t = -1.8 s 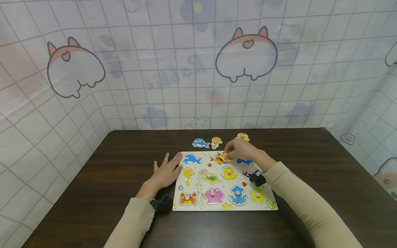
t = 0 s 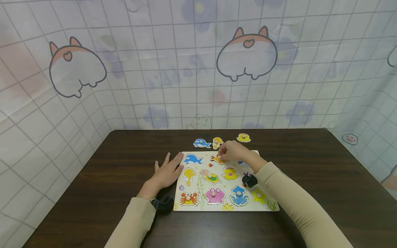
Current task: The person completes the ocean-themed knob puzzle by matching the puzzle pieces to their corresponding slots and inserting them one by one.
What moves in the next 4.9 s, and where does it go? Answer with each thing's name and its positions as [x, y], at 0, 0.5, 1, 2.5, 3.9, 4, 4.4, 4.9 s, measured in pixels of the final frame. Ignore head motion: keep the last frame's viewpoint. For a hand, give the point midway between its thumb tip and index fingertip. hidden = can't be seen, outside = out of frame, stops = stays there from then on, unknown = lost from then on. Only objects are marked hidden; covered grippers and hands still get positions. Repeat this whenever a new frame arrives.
yellow octopus puzzle piece: [244, 138] [244, 138] [244, 138] [243, 137] [245, 135] [245, 136] [246, 140] [244, 149]
right hand: [218, 157] [218, 158] [218, 157] [241, 135] [243, 134] [242, 135] [244, 138] [241, 146]

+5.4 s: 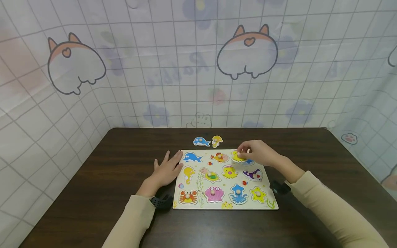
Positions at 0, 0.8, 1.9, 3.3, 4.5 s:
yellow octopus puzzle piece: [239, 156] [230, 170] stops
right hand: [236, 154] [229, 167] [227, 169] [226, 155] [215, 139]

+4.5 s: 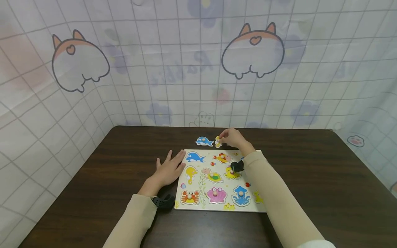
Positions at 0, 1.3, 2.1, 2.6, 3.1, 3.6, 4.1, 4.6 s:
yellow seahorse puzzle piece: [219, 141] [216, 143] [210, 150] [203, 157] [196, 166] [192, 173] stops
right hand: [218, 139] [215, 141] [209, 148] [202, 155] [195, 162] [191, 168] [190, 171] [190, 172]

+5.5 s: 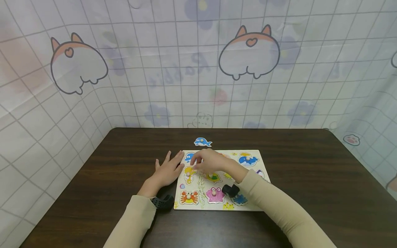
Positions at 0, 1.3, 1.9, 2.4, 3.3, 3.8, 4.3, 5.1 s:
blue dolphin puzzle piece: [202, 142] [201, 142] [201, 142] [202, 142] [196, 151] [193, 156] stops
right hand: [192, 165] [202, 140] [201, 141] [202, 141] [196, 149] [193, 154] stops

